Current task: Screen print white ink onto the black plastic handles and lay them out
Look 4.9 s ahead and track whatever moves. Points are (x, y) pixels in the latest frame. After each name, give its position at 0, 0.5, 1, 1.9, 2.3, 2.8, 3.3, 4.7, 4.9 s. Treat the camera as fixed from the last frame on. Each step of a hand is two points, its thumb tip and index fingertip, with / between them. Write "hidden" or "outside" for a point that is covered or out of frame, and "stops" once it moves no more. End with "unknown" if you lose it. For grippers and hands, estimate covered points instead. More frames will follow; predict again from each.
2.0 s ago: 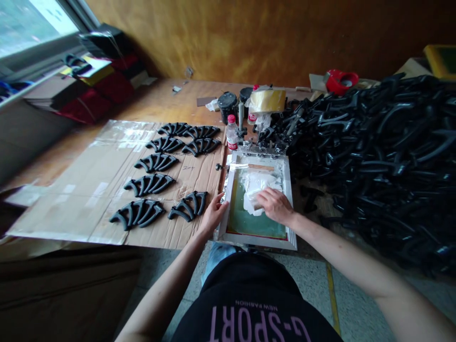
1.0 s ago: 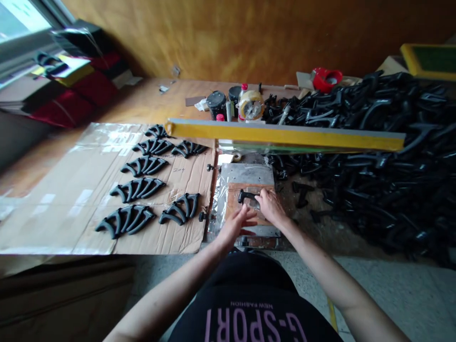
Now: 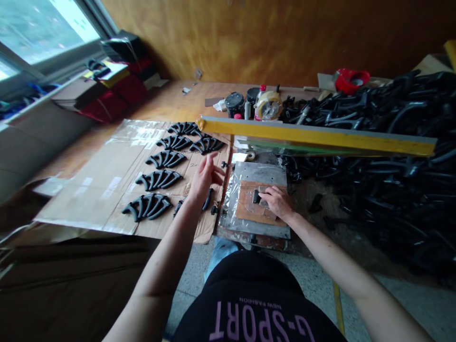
hinged screen printing frame: (303, 142) (264, 198) (262, 198) (305, 150) (273, 146) stops
ink-covered squeegee: (269, 156) (269, 156) (260, 202) hidden hidden hidden hidden (272, 131) (272, 131)
bunch of black plastic handles: (194, 199) (194, 199) (194, 199) (194, 199) (194, 199) (177, 203) (179, 201) (194, 162) (194, 157)
left hand: (210, 159)/(218, 159) (230, 198)/(228, 188) (232, 202)/(229, 194) (213, 136)/(231, 140) (209, 197)/(212, 194) (195, 213)/(190, 207) (196, 214)/(195, 212) (201, 171)/(201, 172) (199, 167)/(198, 164)
right hand: (264, 198)/(258, 196) (288, 172)/(289, 160) (268, 205)/(266, 208) unknown

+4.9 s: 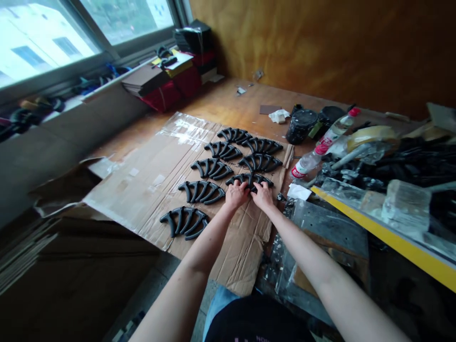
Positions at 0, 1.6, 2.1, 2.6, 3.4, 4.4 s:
hinged screen printing frame: (388, 223) (388, 223) outside (392, 252) (332, 264) (441, 227)
ink-covered squeegee: (406, 204) (406, 204) (406, 204) (406, 204) (357, 303) hidden
bunch of black plastic handles: (250, 181) (263, 197) stops
black plastic handle: hidden (258, 237) (264, 249) stops
black plastic handle: hidden (420, 311) (342, 273) hidden hidden (343, 271)
left hand: (249, 190)/(247, 184) (264, 244)/(256, 244) (388, 226)/(364, 241) unknown
right hand: (252, 193)/(254, 183) (423, 305)/(400, 289) (344, 279)/(328, 265) (412, 272)/(406, 252) (355, 298)/(347, 294) (351, 283)/(348, 273)

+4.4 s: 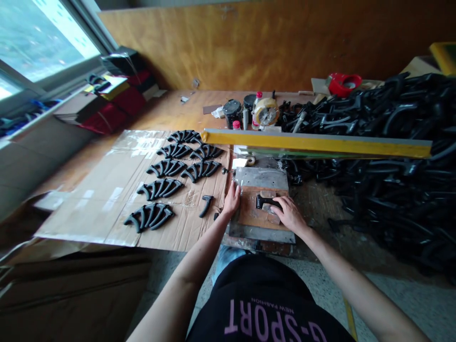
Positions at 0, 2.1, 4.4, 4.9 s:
hinged screen printing frame: (303, 148) (273, 199) (293, 149) (293, 149)
left hand: (239, 185)/(235, 178) (223, 184)/(232, 185) unknown
right hand: (273, 207)/(272, 201) (307, 180)/(301, 172) (331, 179)/(325, 179) (274, 204)/(275, 201)

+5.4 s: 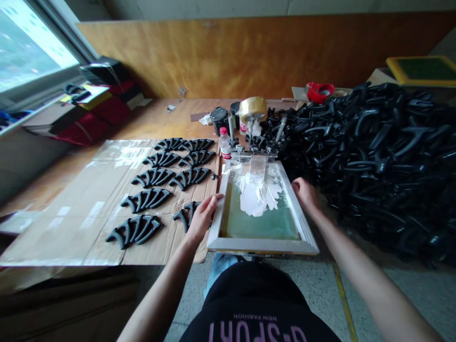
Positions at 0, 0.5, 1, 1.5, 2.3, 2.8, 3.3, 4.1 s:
hinged screen printing frame: (259, 204) (254, 204) (255, 204) (277, 153) (243, 150) (243, 150) (258, 206) hidden
ink-covered squeegee: (258, 168) (252, 209) (252, 202) hidden hidden hidden (254, 171) (253, 215)
black plastic handle: hidden hidden hidden (260, 204) hidden hidden (178, 227) (178, 227)
black plastic handle: hidden hidden hidden hidden (341, 203) (259, 208) hidden hidden
left hand: (217, 198)/(222, 195) (225, 211)/(223, 203) (226, 210)/(223, 202) (197, 152)/(216, 155) unknown
right hand: (289, 183)/(284, 181) (260, 210)/(258, 214) (253, 210)/(248, 207) (277, 178)/(281, 181) (335, 201)/(329, 202) (257, 208)/(258, 206) (286, 178)/(285, 176) (256, 214)/(254, 215)

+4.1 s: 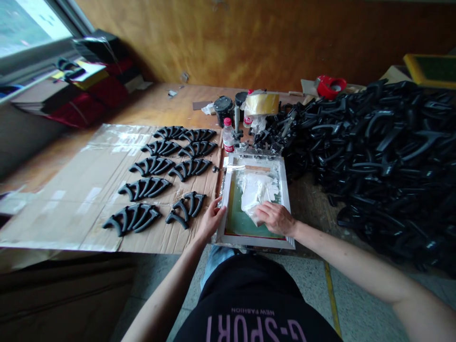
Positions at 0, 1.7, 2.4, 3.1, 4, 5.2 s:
hinged screen printing frame: hidden (273, 146) (262, 195) (256, 201) (286, 160) (266, 148)
ink-covered squeegee: (254, 211) hidden (259, 162) (253, 206) (262, 134) (262, 134)
black plastic handle: hidden (174, 228) (169, 229) (169, 229) hidden (164, 231)
black plastic handle: hidden (327, 197) hidden hidden (260, 204) hidden
right hand: (257, 210)/(255, 211) (325, 199)/(316, 194) unknown

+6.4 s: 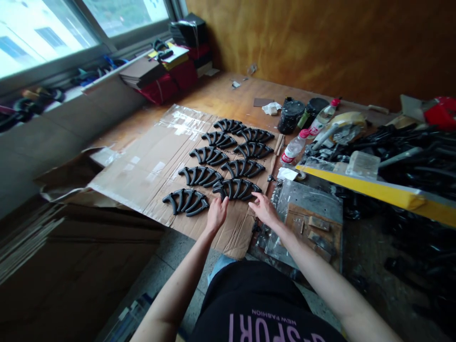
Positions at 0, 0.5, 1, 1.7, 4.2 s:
hinged screen printing frame: (370, 190) (370, 190) (370, 190) (344, 238) (382, 184)
black plastic handle: hidden (236, 219) (246, 231) hidden (238, 226)
black plastic handle: hidden (409, 268) (375, 247) hidden hidden
left hand: (227, 199)/(228, 204) (241, 230)/(232, 233) (250, 226)/(248, 231) (309, 213)/(307, 214) unknown
right hand: (251, 203)/(252, 194) (401, 270)/(390, 259) (376, 250)/(372, 243) unknown

